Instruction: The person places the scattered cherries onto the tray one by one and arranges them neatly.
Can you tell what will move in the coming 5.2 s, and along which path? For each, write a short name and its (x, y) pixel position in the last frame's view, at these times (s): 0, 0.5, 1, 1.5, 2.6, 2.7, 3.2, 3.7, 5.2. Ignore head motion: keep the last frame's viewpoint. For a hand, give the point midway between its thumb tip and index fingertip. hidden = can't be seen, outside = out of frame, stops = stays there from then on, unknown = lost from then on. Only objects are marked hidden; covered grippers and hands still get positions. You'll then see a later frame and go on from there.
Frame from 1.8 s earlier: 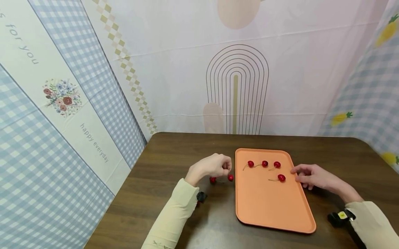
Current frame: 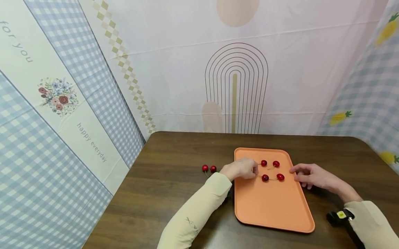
red cherry with stem: (195, 201) (195, 201) (195, 201) (195, 201) (195, 201) (195, 201) (197, 200) (215, 185) (250, 174)
left hand: (256, 175) (254, 173) (240, 167) (223, 175) (191, 207) (190, 207) (188, 201) (205, 187) (242, 174)

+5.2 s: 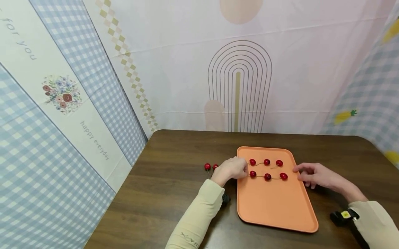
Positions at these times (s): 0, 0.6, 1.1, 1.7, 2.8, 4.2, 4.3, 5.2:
red cherry with stem: (214, 178) (214, 178) (214, 178) (214, 178) hidden (253, 179) (252, 182) (252, 185)
left hand: (245, 173) (247, 174) (238, 169) (216, 163) (219, 178) (259, 178) (260, 179) (262, 181)

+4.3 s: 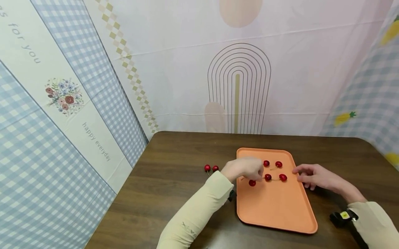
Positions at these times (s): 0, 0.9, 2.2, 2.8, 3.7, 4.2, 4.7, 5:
red cherry with stem: (207, 167) (207, 167) (207, 167) (207, 167) (211, 169) (222, 166) (235, 170) (245, 173)
left hand: (259, 180) (261, 182) (208, 171) (205, 172) (207, 174) (216, 172) (231, 176) (241, 178)

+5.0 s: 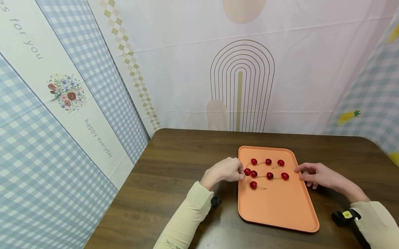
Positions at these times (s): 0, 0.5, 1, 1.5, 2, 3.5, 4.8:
red cherry with stem: (247, 172) (265, 182) (272, 190) stops
left hand: (242, 177) (259, 184) (270, 188) (270, 191) (265, 187) (215, 159) (208, 163)

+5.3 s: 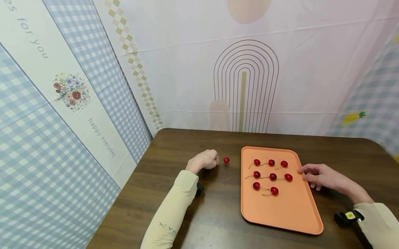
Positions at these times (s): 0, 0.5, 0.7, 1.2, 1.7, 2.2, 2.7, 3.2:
red cherry with stem: (226, 160) (242, 163) (249, 164) (275, 169) (289, 181) (291, 190) stops
left hand: (213, 161) (227, 164) (235, 164) (258, 170) (275, 183) (284, 191) stops

